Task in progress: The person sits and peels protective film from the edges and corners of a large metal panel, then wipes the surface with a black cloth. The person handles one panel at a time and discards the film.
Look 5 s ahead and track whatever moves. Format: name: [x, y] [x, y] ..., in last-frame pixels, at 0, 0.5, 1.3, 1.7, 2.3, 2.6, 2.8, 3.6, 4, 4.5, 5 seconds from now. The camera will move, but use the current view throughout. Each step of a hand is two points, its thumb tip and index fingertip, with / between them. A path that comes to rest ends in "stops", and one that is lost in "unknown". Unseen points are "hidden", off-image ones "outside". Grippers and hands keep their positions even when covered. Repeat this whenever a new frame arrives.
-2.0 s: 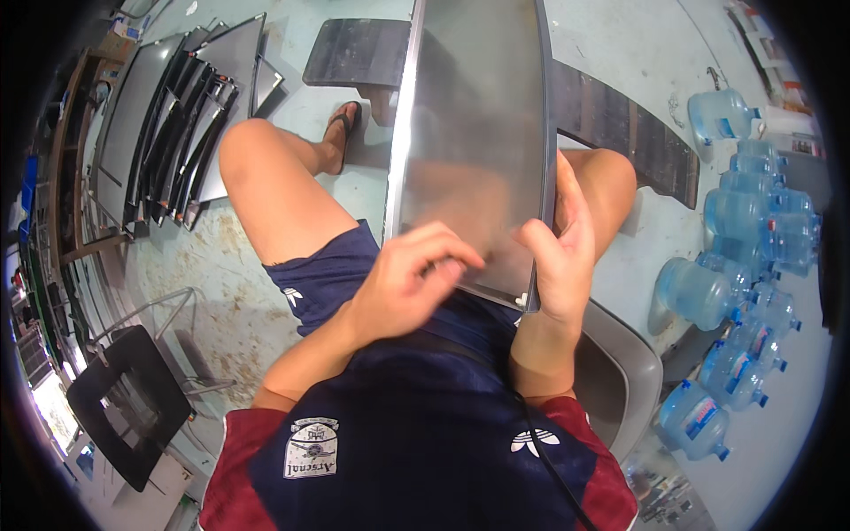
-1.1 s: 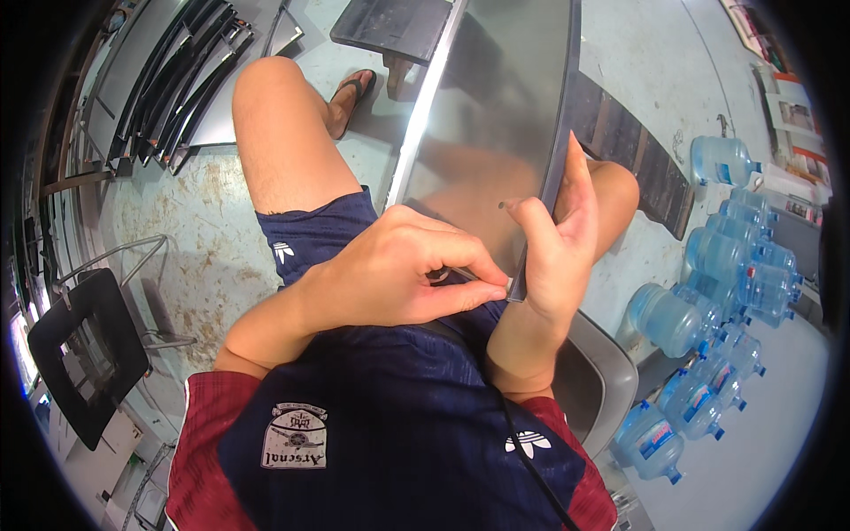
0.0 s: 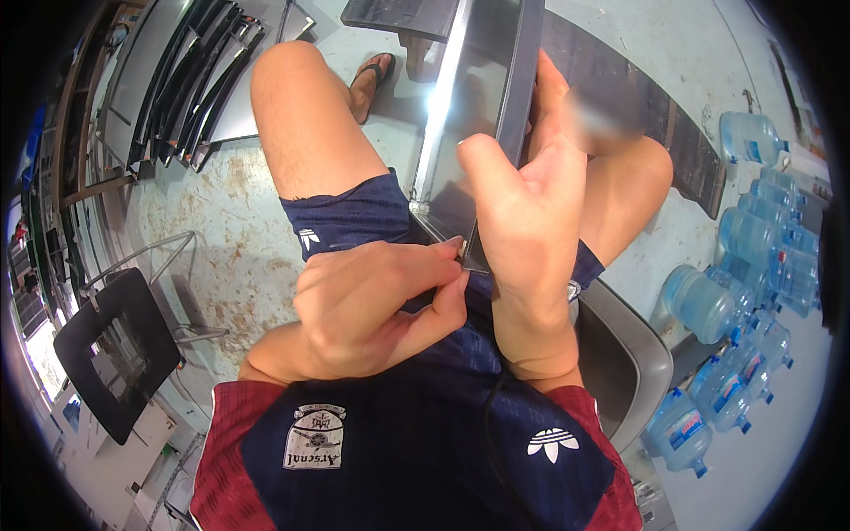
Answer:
large metal panel: [481, 93] [481, 94] [464, 112] [461, 112] [451, 113] [444, 115] [440, 113] [450, 112] [511, 96] [521, 103] [505, 77]
small wad of black film scraps: [418, 300] [413, 281] [402, 258] [409, 262] [411, 259] [395, 265] [392, 262] [380, 253] [417, 235] [440, 235] [410, 188]
left hand: [450, 274]/[443, 265] [475, 269]/[455, 245] [460, 206]/[473, 174] [480, 211]/[476, 189] [464, 195]/[459, 183] [443, 207]/[445, 181] [441, 206]/[445, 187] [452, 198]/[450, 177] [478, 210]/[484, 183] [483, 193]/[504, 179] [450, 132]/[473, 115]
right hand: [476, 128]/[533, 45] [485, 128]/[526, 43] [532, 39]/outside [527, 32]/outside [494, 39]/outside [480, 41]/outside [477, 41]/outside [513, 51]/outside [611, 84]/[602, 55] [644, 127]/[633, 93] [620, 115]/[643, 143]

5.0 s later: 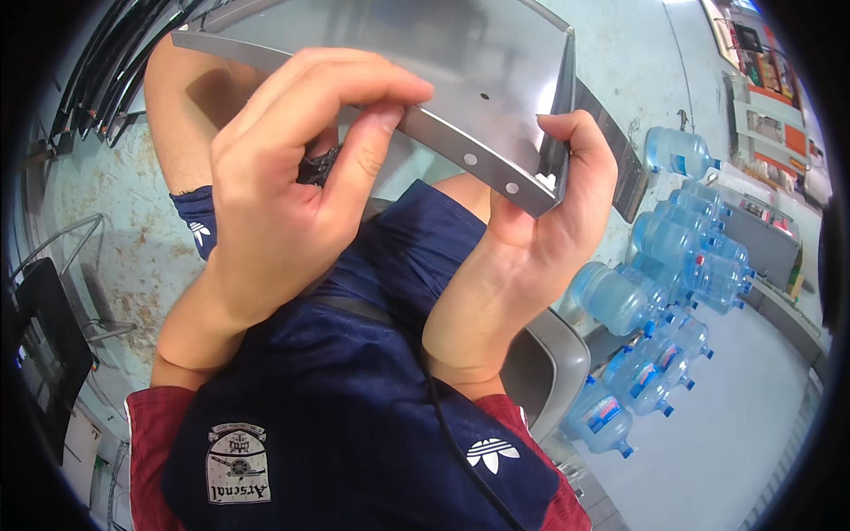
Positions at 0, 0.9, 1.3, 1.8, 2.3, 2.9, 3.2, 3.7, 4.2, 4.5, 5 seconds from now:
large metal panel: [445, 53] [406, 90] [414, 83] [457, 118] [455, 98] [314, 96] [328, 85] [357, 82] [364, 75] [375, 74] [401, 79]
left hand: [370, 106]/[401, 89] [143, 163]/[177, 157] [170, 139]/[182, 134] [335, 149]/[332, 146] [422, 338]/[395, 284] [296, 282]/[327, 254] [309, 278]/[334, 252] [324, 280]/[343, 258] [324, 277]/[348, 246] [330, 275]/[355, 243] [356, 290]/[357, 268]
right hand: [563, 110]/[582, 141] [481, 200]/[491, 163] [486, 206]/[493, 183] [585, 260]/[586, 230] [490, 201]/[563, 79] [291, 316]/[244, 261] [294, 332]/[265, 276] [326, 348]/[297, 294] [329, 324]/[302, 286] [346, 298]/[340, 271] [348, 324]/[372, 303]

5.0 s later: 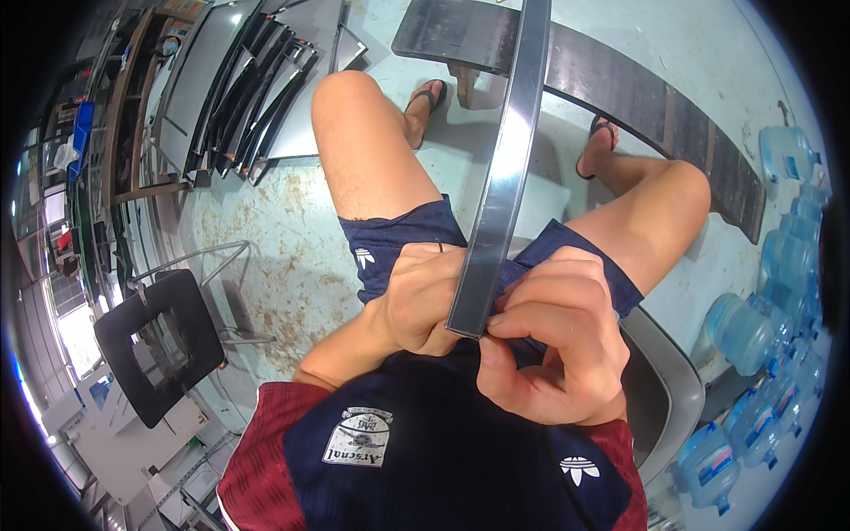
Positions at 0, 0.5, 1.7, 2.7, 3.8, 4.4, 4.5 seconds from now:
large metal panel: [511, 146] [492, 143] [454, 140] [429, 130] [474, 104] [431, 89] [422, 81]
black protective film sheet: [489, 323] [472, 327] [508, 160] [469, 116] [558, 41] outside outside
left hand: [490, 312]/[492, 296] [478, 305]/[482, 292] [430, 299]/[437, 280] [368, 246]/[350, 208] [380, 288]/[365, 248] [373, 319]/[366, 290] [370, 321]/[363, 293]
right hand: [481, 337]/[497, 317] [481, 321]/[487, 313] [582, 145]/[561, 146] [464, 235]/[473, 235] [629, 45]/[656, 42] outside outside

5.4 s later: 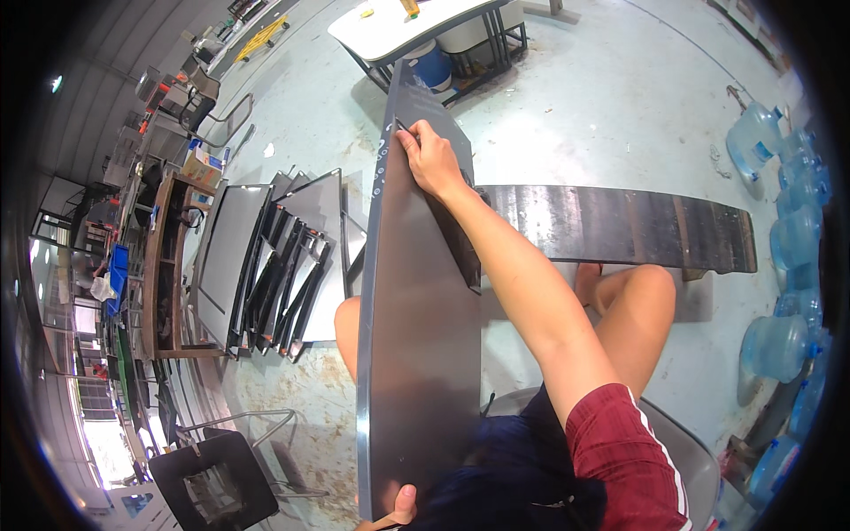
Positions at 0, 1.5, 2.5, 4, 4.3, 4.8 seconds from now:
large metal panel: [418, 285] [473, 279] [496, 271] [496, 380] [485, 396] [492, 397]
black protective film sheet: [445, 166] [529, 214] [567, 190] [595, 423] [607, 360] [623, 355]
left hand: [410, 486]/[401, 466] [409, 480]/[395, 455] [407, 483]/[388, 456] [284, 365]/[273, 364] [479, 342]/[462, 310] [486, 346]/[469, 315]
right hand: [402, 132]/[410, 137] [517, 263]/[541, 182] [569, 181]/[557, 172] [623, 453]/[608, 434] [571, 411]/[630, 333] [608, 397]/[616, 389]

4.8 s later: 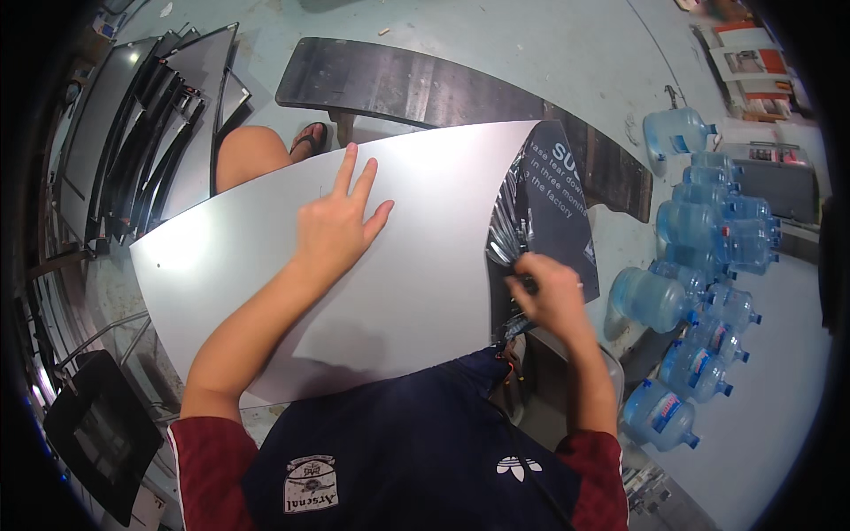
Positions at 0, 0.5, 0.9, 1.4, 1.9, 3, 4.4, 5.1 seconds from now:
large metal panel: [385, 265] [398, 248] [399, 248] [331, 253] [331, 253] [442, 109] [401, 79] [416, 72]
black protective film sheet: [534, 239] [717, 243] [622, 295] [415, 269] [561, 224] [663, 226] [489, 339] [492, 340]
narrow black film strip: hidden hidden hidden hidden hidden outside [469, 71] [489, 56]
left hand: [382, 204]/[369, 164] [380, 197]/[364, 158] [360, 193]/[374, 197] [372, 287]/[427, 244] [436, 378]/[461, 324] outside [542, 353]/[596, 351] [572, 368]/[600, 322]
right hand: [515, 281]/[525, 273] [733, 274]/[735, 284] [690, 264]/[689, 250] [489, 348]/[453, 237] [580, 200]/[570, 193] [678, 200]/[676, 179] [459, 305]/[462, 304] [458, 305]/[462, 311]

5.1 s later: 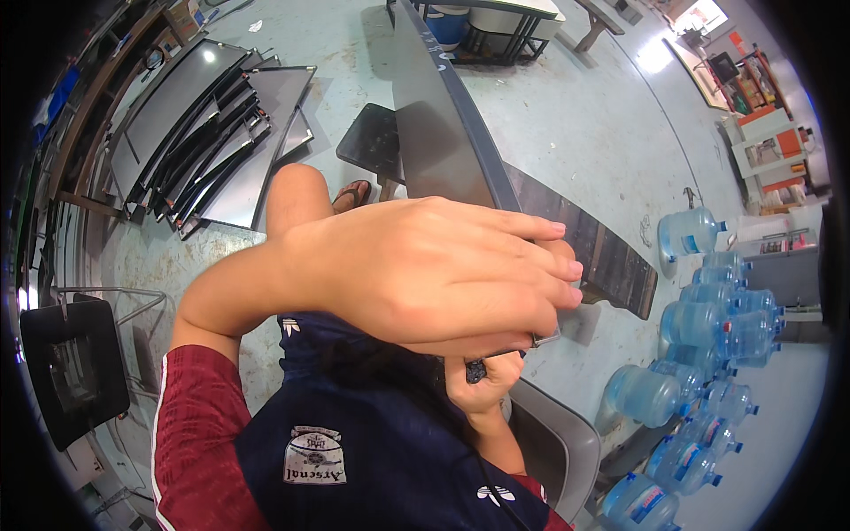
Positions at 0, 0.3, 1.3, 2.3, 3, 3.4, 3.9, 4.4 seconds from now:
large metal panel: [454, 153] [454, 153] [436, 145] [424, 140] [391, 186] [389, 203] [386, 205] [397, 191]
black protective film sheet: [475, 370] [472, 377] [471, 367] [465, 366] [446, 373] [442, 375] [448, 373] [459, 369]
narrow black film strip: [485, 146] [481, 152] [457, 125] [421, 121] [402, 158] [390, 168] [317, 90] [232, 4]
left hand: [521, 337]/[541, 306] [503, 341]/[523, 313] [476, 349]/[496, 314] [482, 343]/[490, 313] [427, 324]/[445, 300] [398, 95]/[398, 105] [287, 43]/[266, 37] [112, 25]/[103, 38]
right hand: [453, 336]/[455, 342] [452, 332]/[457, 337] [444, 333]/[455, 340] [440, 342]/[452, 351] [425, 356]/[446, 361] [421, 361]/[443, 364] [429, 362]/[449, 362] [441, 357]/[458, 360]

